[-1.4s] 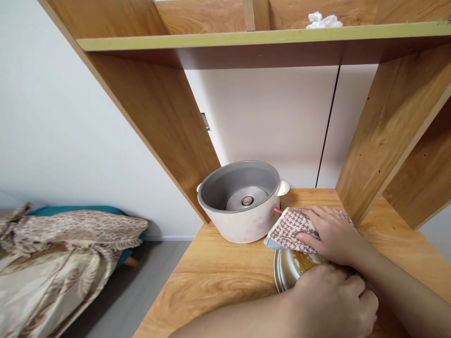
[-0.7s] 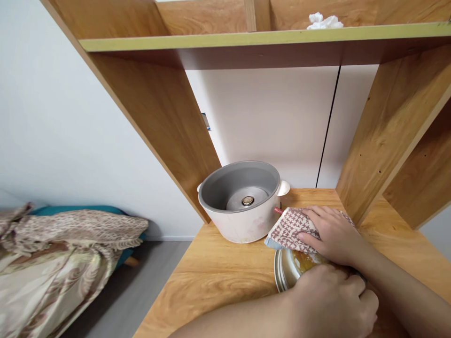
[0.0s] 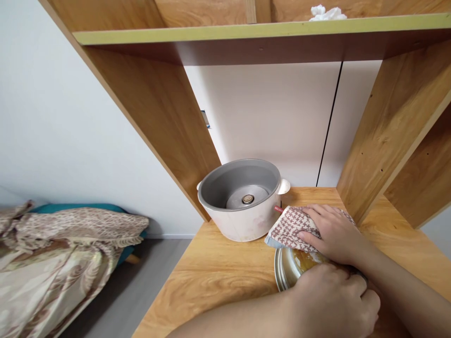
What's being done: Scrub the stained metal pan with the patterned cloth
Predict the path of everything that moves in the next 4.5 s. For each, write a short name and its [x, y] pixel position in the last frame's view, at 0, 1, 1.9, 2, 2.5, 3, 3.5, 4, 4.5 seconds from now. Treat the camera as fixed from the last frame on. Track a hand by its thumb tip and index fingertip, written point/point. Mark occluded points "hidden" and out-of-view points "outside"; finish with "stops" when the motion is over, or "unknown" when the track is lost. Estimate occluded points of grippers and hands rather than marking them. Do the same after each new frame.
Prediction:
left hand: [373, 307]/[357, 306] [366, 303]/[357, 306] [367, 302]/[356, 305] [368, 302]/[356, 305] [368, 301]/[356, 305] stops

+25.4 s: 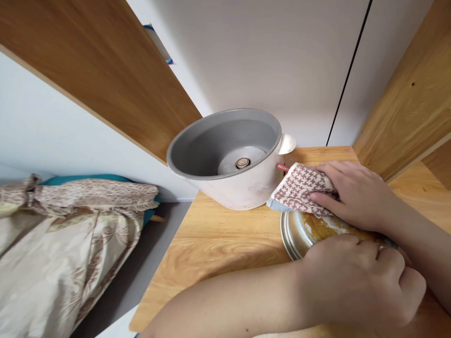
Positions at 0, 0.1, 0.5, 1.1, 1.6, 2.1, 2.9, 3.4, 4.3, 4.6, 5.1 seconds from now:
left hand: [391, 269]/[387, 290] [391, 270]/[387, 289] [391, 269]/[387, 289] [397, 274]/[387, 292] [390, 267]/[383, 286] [391, 267]/[386, 285] [390, 267]/[385, 285] [390, 266]/[385, 286] [393, 265]/[385, 284] [392, 266]/[382, 280] [390, 267]/[378, 277]
right hand: [312, 191]/[317, 178] [311, 191]/[317, 178] [312, 191]/[317, 177] [311, 191]/[317, 177] [313, 189]/[322, 179] [312, 190]/[320, 180] [313, 187]/[322, 179] [313, 188]/[321, 180] [314, 185]/[324, 179] [311, 191]/[310, 172] [311, 196]/[306, 174]

